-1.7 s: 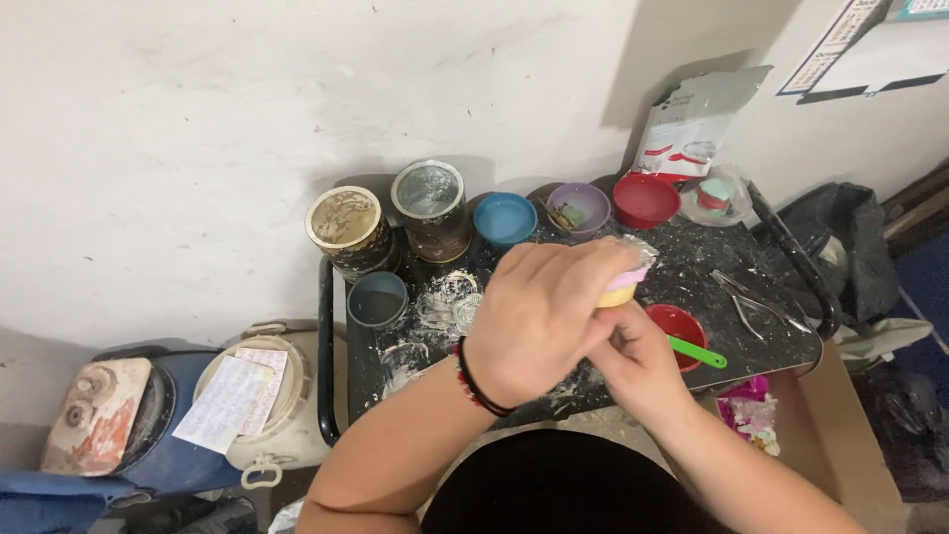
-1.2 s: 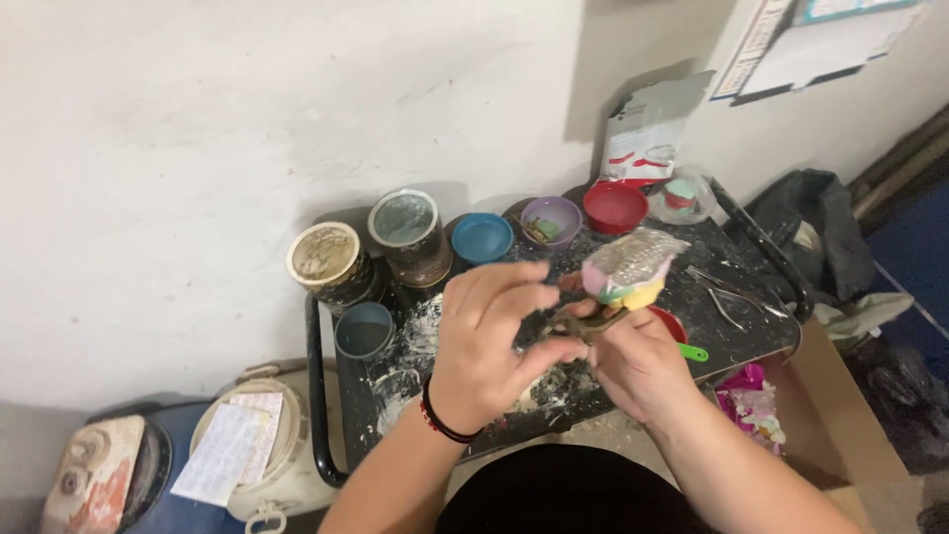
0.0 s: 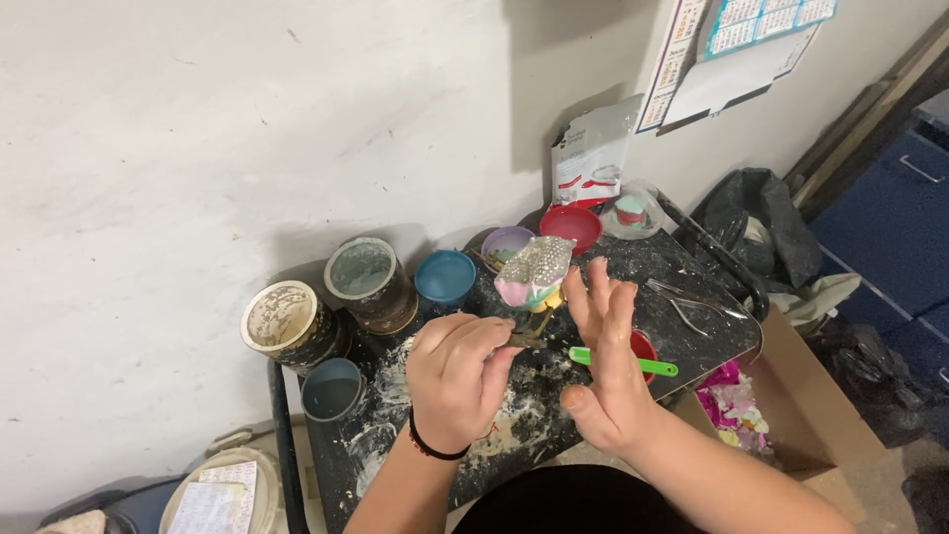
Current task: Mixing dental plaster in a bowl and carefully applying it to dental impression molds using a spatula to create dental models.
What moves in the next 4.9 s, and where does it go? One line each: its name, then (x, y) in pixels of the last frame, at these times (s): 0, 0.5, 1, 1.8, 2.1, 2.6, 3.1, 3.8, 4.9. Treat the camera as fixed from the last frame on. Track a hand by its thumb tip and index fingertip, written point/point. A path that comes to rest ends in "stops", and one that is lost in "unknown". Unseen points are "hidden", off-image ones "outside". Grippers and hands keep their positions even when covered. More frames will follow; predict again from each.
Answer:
pink dental impression tray on articulator: (534, 279) (524, 275) (517, 283) (520, 293) (522, 290) (522, 285) (527, 284) (533, 294) (457, 310)
left hand: (510, 347)/(504, 333) (504, 345)/(504, 332) (500, 338)/(501, 335) (511, 336)/(511, 347) (509, 330)/(513, 345) (492, 331)/(504, 339) (499, 336)/(501, 337) (496, 343)/(515, 350) (439, 378)/(441, 370)
right hand: (572, 395)/(626, 289) (557, 406)/(605, 300) (604, 405)/(653, 302) (571, 412)/(539, 275) (580, 410)/(550, 279) (588, 427)/(609, 318) (577, 418)/(625, 370) (598, 445)/(641, 381) (635, 398)/(673, 315)

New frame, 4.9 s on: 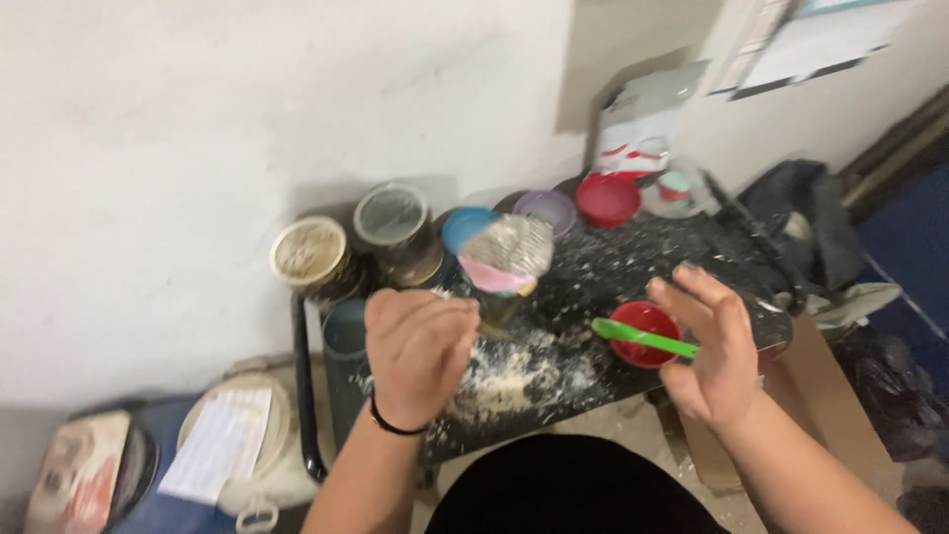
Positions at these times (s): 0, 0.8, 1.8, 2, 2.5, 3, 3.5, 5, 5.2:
pink dental impression tray on articulator: (506, 260) (506, 298) stops
green spatula: (647, 338) (647, 338) (647, 338) (647, 338) (647, 338) (647, 338) (668, 298) (733, 375) (739, 354)
left hand: (476, 328)/(478, 320) (494, 328)/(495, 336) (633, 391)/(677, 302) (635, 368)/(671, 294) (640, 368)/(675, 300) (656, 367)/(671, 293) (642, 354)/(607, 259) (660, 360)/(667, 285) (666, 377)/(667, 286)
right hand: (673, 375)/(733, 293) (684, 366)/(676, 326) (652, 378)/(645, 370) (649, 373)/(644, 362) (694, 406)/(695, 381) (685, 419)/(679, 390) (683, 353)/(669, 323) (757, 457)/(726, 417) (725, 414)/(721, 402)

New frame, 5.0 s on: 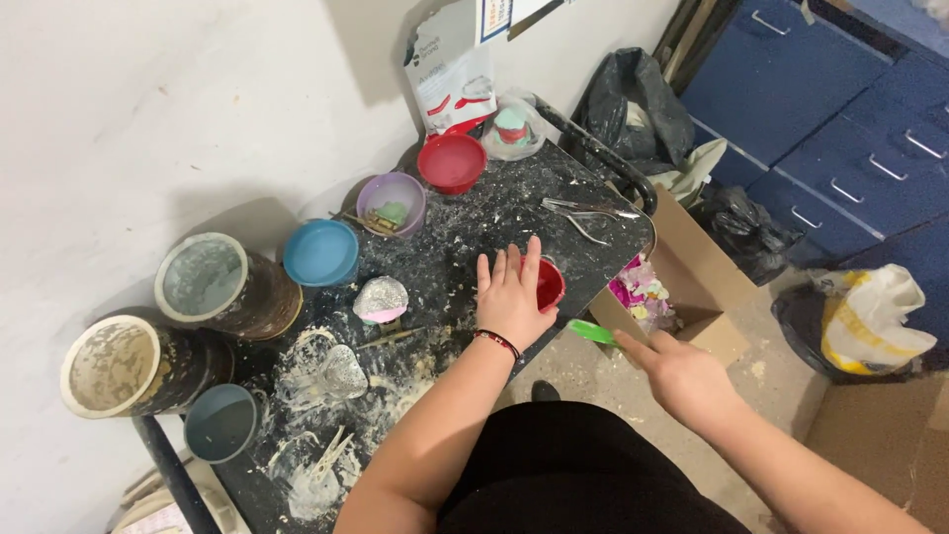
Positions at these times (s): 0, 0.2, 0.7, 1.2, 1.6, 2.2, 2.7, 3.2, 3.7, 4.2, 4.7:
red mixing bowl: (543, 283) (543, 283) (543, 283) (543, 283) (543, 261) (599, 279) (666, 309) (741, 283) (823, 287) (861, 267) (852, 243)
green spatula: (605, 337) (605, 311) (580, 305) (599, 265) (590, 238) (611, 292) (698, 268) (736, 287) (860, 270) (843, 290) (841, 276)
left hand: (552, 311)/(533, 239) (562, 328)/(532, 242) (553, 309)/(539, 239) (540, 335)/(478, 260) (535, 292)/(503, 261) (547, 256)/(573, 251) (655, 295)/(650, 268) (682, 258)/(704, 236) (745, 250)/(771, 240) (776, 242)/(780, 224) (781, 227)/(777, 204)
right hand: (657, 364)/(623, 339) (622, 336)/(616, 324) (593, 313)/(599, 326) (604, 286)/(592, 288) (582, 256)/(574, 269) (613, 316)/(600, 302) (702, 281)/(693, 267) (722, 328)/(709, 299) (819, 315)/(802, 287) (817, 327)/(794, 311) (802, 326)/(786, 309)

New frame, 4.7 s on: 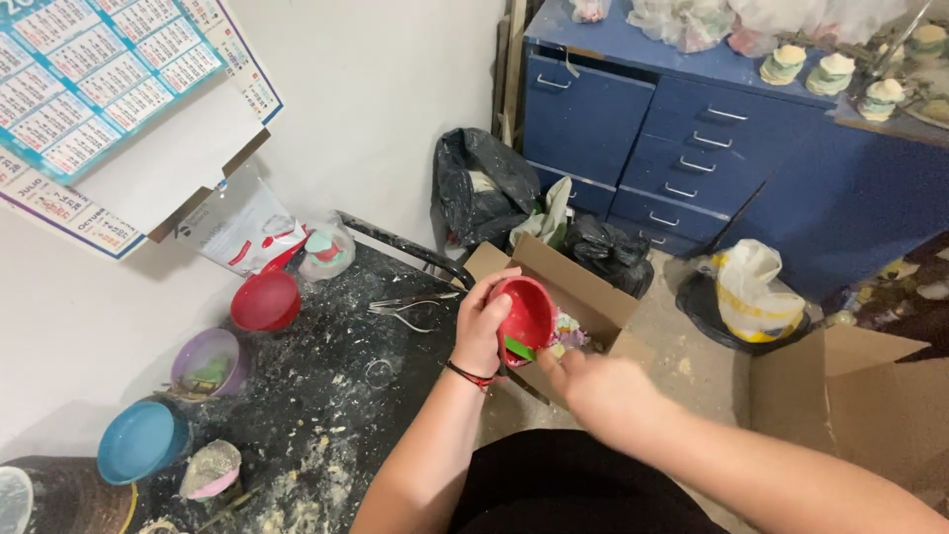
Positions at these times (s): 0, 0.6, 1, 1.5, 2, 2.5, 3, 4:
red mixing bowl: (523, 319) (510, 293) (480, 252) (515, 221) (567, 222) (623, 160) (603, 205) (644, 185)
green spatula: (525, 352) (536, 300) (519, 312) (557, 265) (619, 257) (585, 294) (607, 243) (603, 283)
left hand: (515, 298)/(516, 273) (521, 292)/(510, 257) (485, 274)/(480, 246) (466, 242)/(488, 218) (541, 227)/(516, 224) (555, 221)/(545, 198) (592, 258)/(570, 227) (601, 215)/(590, 198)
right hand: (568, 379)/(554, 366) (572, 314)/(566, 308) (523, 338)/(528, 315) (575, 298)/(567, 273) (652, 259)/(633, 242) (605, 313)/(578, 306) (641, 253)/(619, 232) (616, 301)/(606, 278)

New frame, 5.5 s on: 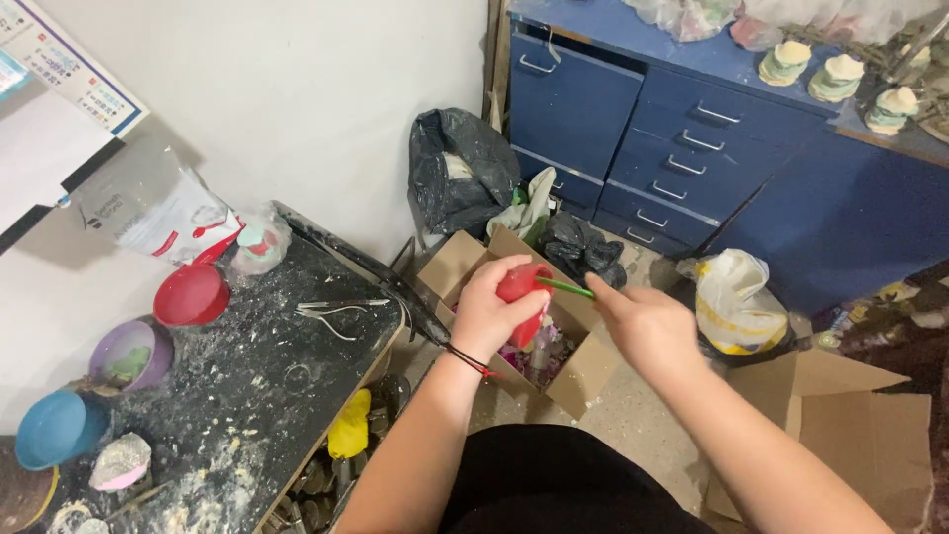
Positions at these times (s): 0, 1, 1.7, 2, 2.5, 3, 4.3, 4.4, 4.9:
red mixing bowl: (525, 298) (439, 377) (454, 351) (452, 336) (459, 306) (443, 335) (519, 276) (523, 282) (492, 294)
green spatula: (571, 288) (552, 275) (496, 346) (518, 331) (492, 350) (582, 268) (573, 251) (579, 247) (552, 283)
left hand: (550, 301)/(530, 258) (410, 359)/(410, 346) (426, 334)/(428, 323) (452, 317)/(437, 296) (454, 292)/(439, 260) (418, 319)/(416, 308) (525, 233)/(515, 248) (537, 239)/(523, 249) (473, 265)/(473, 256)
right hand: (601, 306)/(593, 279) (577, 289)/(565, 273) (533, 342)/(506, 328) (555, 323)/(534, 313) (507, 371)/(495, 361) (593, 292)/(589, 271) (595, 278)/(585, 252) (598, 272)/(592, 248) (552, 302)/(540, 308)

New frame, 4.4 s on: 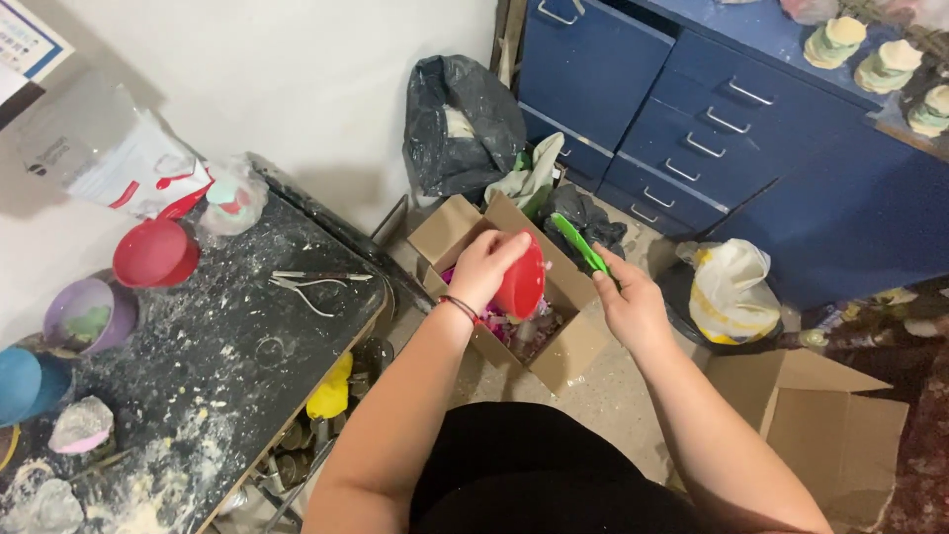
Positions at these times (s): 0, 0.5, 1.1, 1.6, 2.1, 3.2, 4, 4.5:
red mixing bowl: (519, 276) (485, 287) (364, 340) (298, 376) (235, 430) stops
green spatula: (584, 249) (550, 287) (369, 324) (310, 334) (262, 371) (262, 371) hidden hidden
white and red powder bag: (119, 156) (119, 156) (119, 156) (119, 156) (119, 156) outside (174, 407) (165, 417)
left hand: (540, 239)/(522, 242) (465, 262)/(466, 247) (312, 374)/(314, 355) (234, 418)/(232, 396) (25, 326)/(17, 304) outside (34, 470)/outside (111, 460)/(118, 441)
right hand: (601, 274)/(598, 246) (548, 303)/(534, 307) (385, 335)/(381, 338) (361, 330)/(344, 312) (448, 342)/(477, 358) (315, 406)/(342, 400) (252, 437)/(264, 415) (240, 420)/(251, 402)

